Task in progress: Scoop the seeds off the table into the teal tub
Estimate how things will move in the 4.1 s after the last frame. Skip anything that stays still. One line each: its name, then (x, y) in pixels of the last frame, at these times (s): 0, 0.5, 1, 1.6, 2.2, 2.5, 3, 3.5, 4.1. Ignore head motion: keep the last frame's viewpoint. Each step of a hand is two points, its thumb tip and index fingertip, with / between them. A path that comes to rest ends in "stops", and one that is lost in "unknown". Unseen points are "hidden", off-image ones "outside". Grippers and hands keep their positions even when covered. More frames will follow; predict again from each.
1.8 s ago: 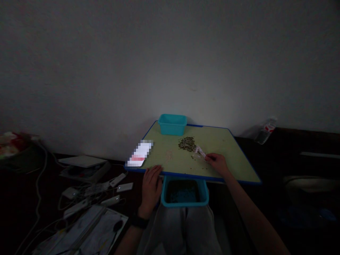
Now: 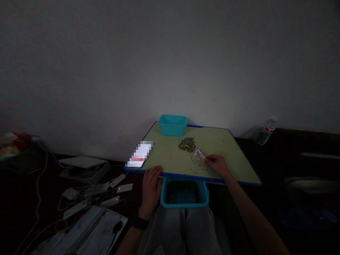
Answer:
clear plastic triangle ruler: (199, 154) (200, 153) (201, 152) (197, 152) (216, 162) (210, 162) (200, 165) (190, 168) (200, 156)
left hand: (158, 178)/(163, 170) (158, 179)/(163, 170) (158, 179)/(163, 170) (158, 179)/(163, 170) (159, 179)/(164, 169) (157, 186)/(155, 186) (164, 194)/(165, 189) (165, 190)/(166, 186) (166, 190)/(167, 186)
right hand: (206, 159)/(204, 160) (205, 158)/(204, 158) (206, 158)/(205, 157) (203, 157)/(202, 157) (221, 168)/(221, 168) (218, 169)/(216, 168) (207, 170)/(206, 170) (198, 173)/(196, 174) (206, 160)/(204, 160)

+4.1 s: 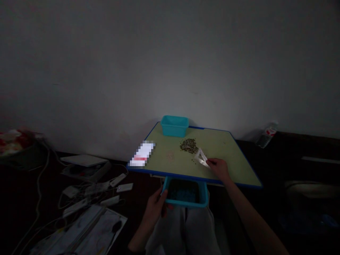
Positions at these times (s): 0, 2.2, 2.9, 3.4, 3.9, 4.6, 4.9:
clear plastic triangle ruler: (201, 157) (198, 152) (205, 148) (201, 147) (200, 147) (199, 149) (198, 149)
left hand: (168, 190)/(169, 186) (169, 200)/(168, 193) (174, 204)/(169, 193) (171, 202)/(169, 195) (161, 172)/(162, 168) (163, 146)/(167, 147) (164, 148)/(167, 149)
right hand: (207, 162)/(206, 161) (203, 156)/(202, 155) (209, 153)/(208, 152) (206, 152)/(204, 151) (204, 152)/(203, 152) stops

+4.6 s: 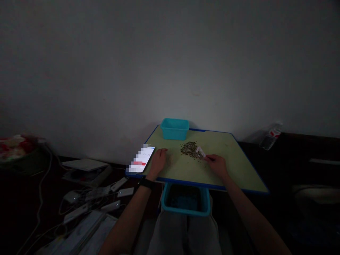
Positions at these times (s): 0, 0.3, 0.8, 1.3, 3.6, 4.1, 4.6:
clear plastic triangle ruler: (201, 152) (199, 153) (196, 156) (195, 159) (215, 166) (218, 170) (201, 173)
left hand: (163, 150)/(168, 151) (164, 153)/(167, 153) (162, 155)/(164, 159) (165, 156)/(165, 165) (169, 174)/(172, 173) (165, 175)/(169, 172) (166, 175)/(171, 175)
right hand: (206, 157)/(204, 157) (204, 158)/(203, 157) (202, 161)/(200, 160) (201, 164)/(199, 163) (221, 172)/(221, 172) (225, 176)/(224, 176) (209, 181)/(207, 180)

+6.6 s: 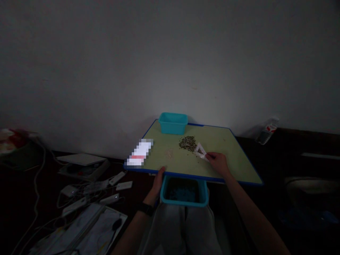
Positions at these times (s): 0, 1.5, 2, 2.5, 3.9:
clear plastic triangle ruler: (200, 151) (191, 154) (190, 160) (200, 162) (188, 166)
right hand: (206, 155)/(205, 155) (198, 157)/(196, 156) (197, 163)/(195, 162) (208, 168)/(207, 167) (196, 169)/(194, 169)

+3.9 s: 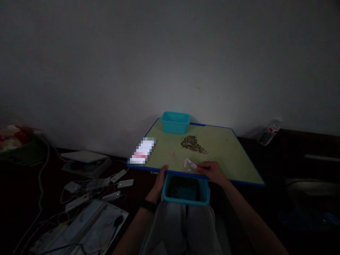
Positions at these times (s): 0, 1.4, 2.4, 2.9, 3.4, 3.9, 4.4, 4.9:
clear plastic triangle ruler: (190, 165) (187, 145) (198, 145) (199, 145) (198, 145) stops
right hand: (198, 168)/(196, 168) (191, 151)/(189, 151) (204, 150)/(202, 149) (205, 150)/(203, 149) (204, 150)/(202, 149) stops

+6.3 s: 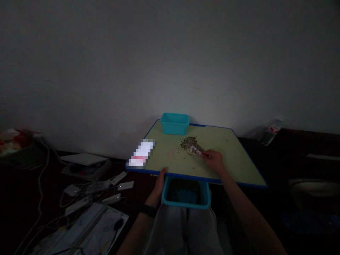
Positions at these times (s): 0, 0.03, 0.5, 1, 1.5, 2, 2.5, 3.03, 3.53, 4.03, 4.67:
clear plastic triangle ruler: (195, 151) (195, 151) (197, 151) (196, 151) (195, 153) (199, 152) (198, 153) (195, 153) (194, 153) (192, 157) (191, 158)
right hand: (202, 154)/(200, 153) (202, 154)/(200, 153) (204, 155)/(202, 154) (203, 155)/(201, 154) (203, 155)/(201, 155) (206, 157)/(205, 158) (205, 158)/(204, 159) (202, 158)/(201, 158) (202, 158)/(200, 158) (202, 159)/(199, 160) (199, 159)/(196, 160)

